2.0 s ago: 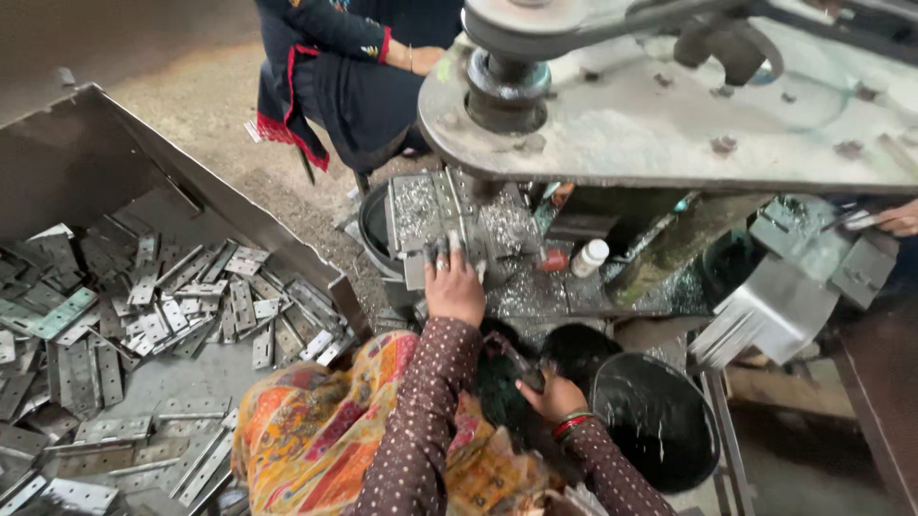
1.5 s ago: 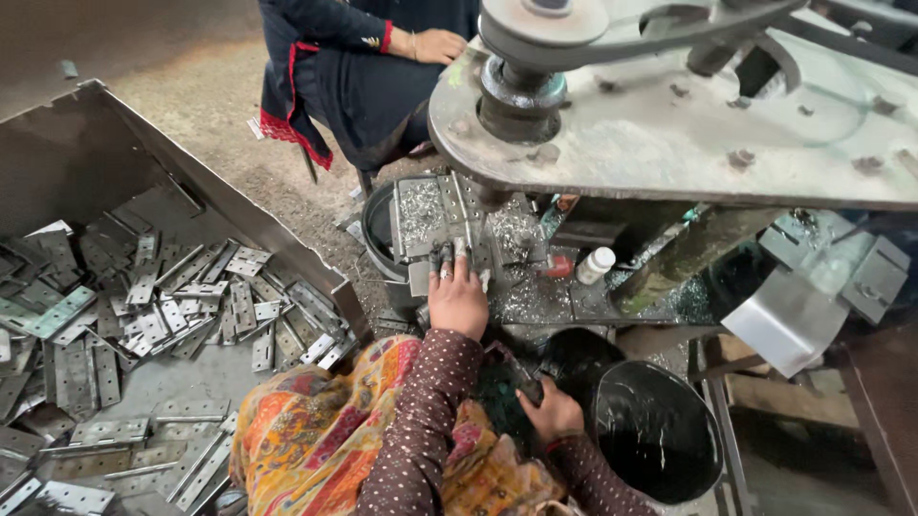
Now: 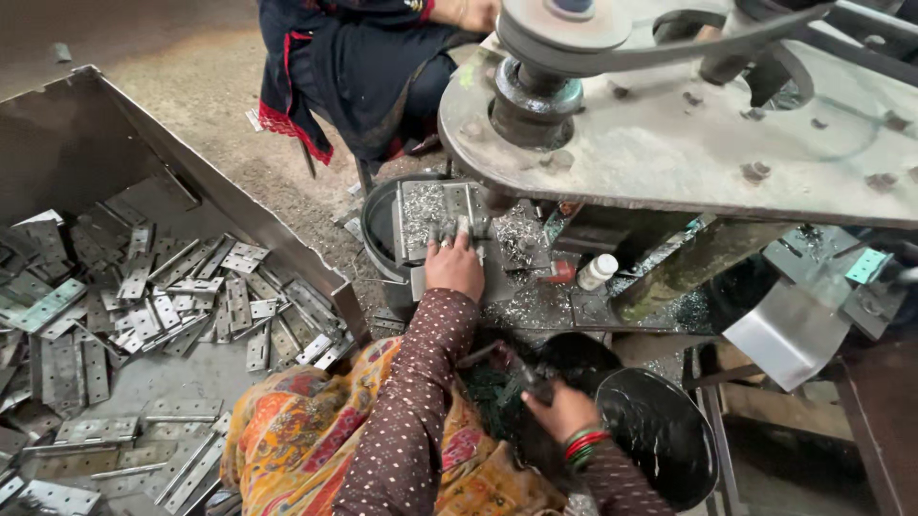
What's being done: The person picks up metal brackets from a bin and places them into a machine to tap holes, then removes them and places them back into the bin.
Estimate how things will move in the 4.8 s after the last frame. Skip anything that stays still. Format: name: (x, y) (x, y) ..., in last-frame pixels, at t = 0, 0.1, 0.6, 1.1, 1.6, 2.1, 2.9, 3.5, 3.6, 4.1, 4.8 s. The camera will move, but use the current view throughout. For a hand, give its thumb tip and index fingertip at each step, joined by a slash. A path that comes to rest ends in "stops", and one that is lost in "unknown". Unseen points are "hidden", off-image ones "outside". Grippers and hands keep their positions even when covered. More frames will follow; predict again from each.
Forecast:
machine lever handle: (528, 377) (523, 386) (530, 366) (532, 367) (532, 366) (526, 381) (537, 366) (536, 371) (532, 383) (534, 390) (553, 348)
steel hinge bracket: (459, 222) (459, 223) (479, 278) (480, 250) (482, 274) (467, 255) (468, 226) (468, 226) (467, 226) (465, 217) (471, 204)
left hand: (472, 257)/(469, 257) (471, 255)/(469, 254) (496, 318)/(483, 305) (478, 286)/(476, 275) (489, 310)/(475, 303) (480, 287)/(471, 276) (475, 262)/(475, 254) (473, 266)/(471, 267) (473, 262)/(469, 263) (473, 260)/(474, 259) (286, 320)/(271, 295)
right hand: (524, 396)/(549, 390) (519, 400)/(539, 393) (527, 386)/(555, 380) (528, 383)/(556, 383) (527, 384)/(555, 384) (522, 396)/(537, 386) (534, 388)/(559, 384) (533, 393)/(560, 388) (526, 399)/(551, 391) (530, 408)/(555, 403) (547, 363)/(577, 343)

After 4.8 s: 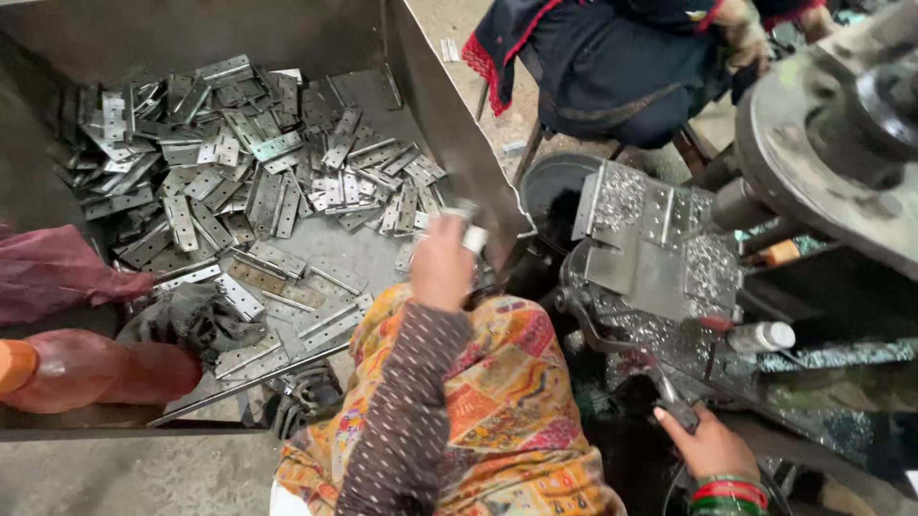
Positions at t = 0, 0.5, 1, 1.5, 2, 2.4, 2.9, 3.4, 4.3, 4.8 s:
machine lever handle: (670, 401) (687, 424) (675, 412) (658, 411) (659, 410) (654, 410) (631, 420) (635, 417) (644, 414) (647, 410)
steel hinge bracket: hidden (412, 223) (406, 234) (633, 307) (661, 296) (648, 282) (649, 271) (653, 261) (661, 247) (665, 243)
left hand: (464, 248)/(463, 222) (419, 247)/(419, 235) (405, 248)/(392, 235) (596, 332)/(602, 305) (664, 338)/(653, 317) (641, 323)/(638, 308) (647, 308)/(641, 296) (650, 294)/(644, 289) (648, 290)/(643, 285) (647, 284)/(643, 284)
right hand: (660, 412)/(696, 411) (679, 437)/(702, 451) (662, 423)/(692, 432) (647, 424)/(679, 438) (649, 425)/(681, 439) (645, 427)/(675, 438) (622, 432)/(646, 440) (627, 430)/(654, 437) (634, 431)/(657, 443) (634, 431)/(660, 443)

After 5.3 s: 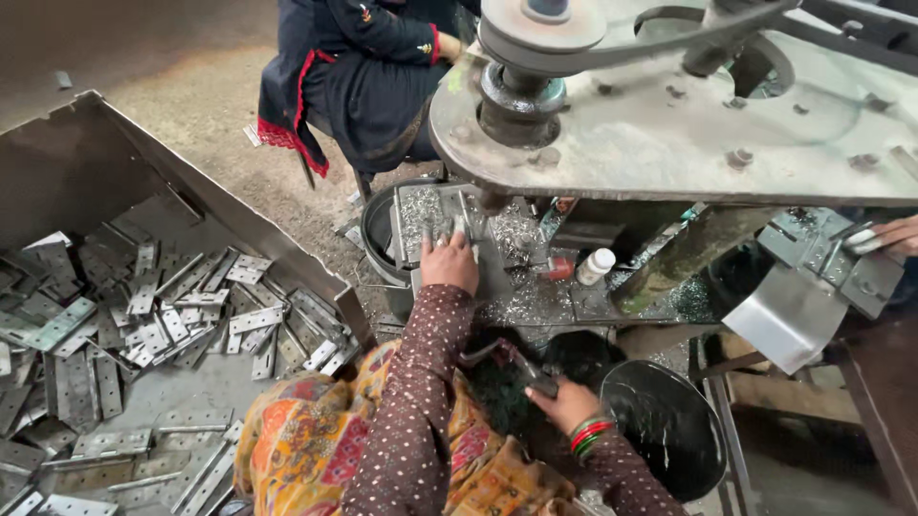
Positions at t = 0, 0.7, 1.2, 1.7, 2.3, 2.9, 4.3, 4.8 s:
machine lever handle: (534, 376) (537, 362) (536, 365) (536, 377) (532, 381) (528, 388) (533, 371) (556, 351)
steel hinge bracket: (459, 218) (475, 259) (480, 272) (479, 262) (470, 257) (465, 248) (462, 212) (472, 208)
left hand: (466, 252)/(468, 255) (490, 271)/(479, 257) (490, 304)/(478, 283) (486, 290)/(478, 280) (482, 293)/(477, 280) (477, 281)/(473, 279) (464, 285)/(463, 284) (232, 338)/(231, 317)
right hand: (529, 392)/(551, 387) (535, 382)/(561, 382) (535, 383)/(556, 379) (533, 390)/(557, 387) (528, 394)/(543, 389) (525, 398)/(540, 387) (530, 386)/(553, 378) (552, 370)/(580, 365)

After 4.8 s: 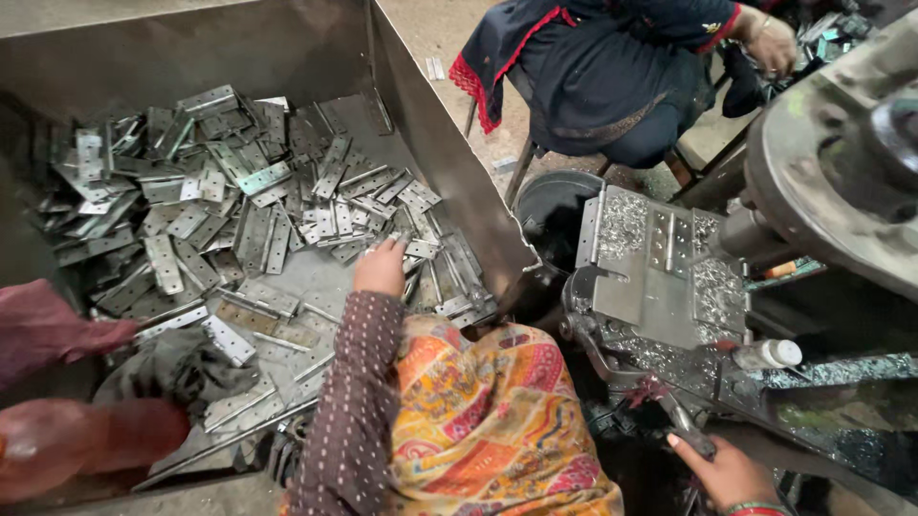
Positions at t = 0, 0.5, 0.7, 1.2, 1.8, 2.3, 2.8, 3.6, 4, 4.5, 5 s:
machine lever handle: (683, 423) (702, 433) (699, 434) (679, 434) (684, 427) (689, 425) (685, 429) (734, 439) (743, 451) (755, 468) (768, 485)
steel hinge bracket: (393, 236) (403, 241) (401, 246) (494, 264) (689, 322) (684, 328) (694, 340) (713, 322) stops
left hand: (397, 261)/(403, 242) (413, 264)/(414, 259) (406, 267)/(403, 258) (462, 300)/(460, 265) (642, 348)/(657, 325) (618, 343)/(622, 312) (669, 373)/(662, 345) (615, 364)/(629, 370) (678, 424)/(706, 400) (656, 425)/(677, 410) (631, 394)/(629, 389)
right hand: (676, 440)/(700, 449) (689, 447)/(711, 467) (688, 447)/(714, 472) (667, 444)/(693, 460) (670, 439)/(700, 451) (673, 438)/(702, 451) (675, 447)/(704, 455) (722, 451)/(745, 429) (752, 466)/(751, 434) (723, 457)/(742, 448) (687, 451)/(707, 433)

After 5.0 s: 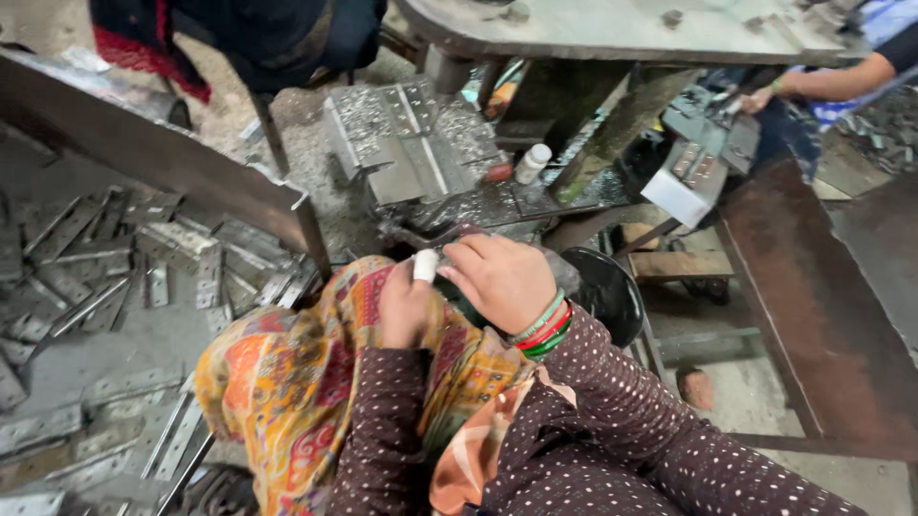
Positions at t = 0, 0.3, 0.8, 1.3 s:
left hand: (422, 265)/(422, 263) (430, 282)/(417, 256) (384, 276)/(377, 255) (390, 278)/(385, 261)
right hand: (443, 274)/(448, 252) (395, 385)/(371, 357) (255, 496)/(214, 477) outside

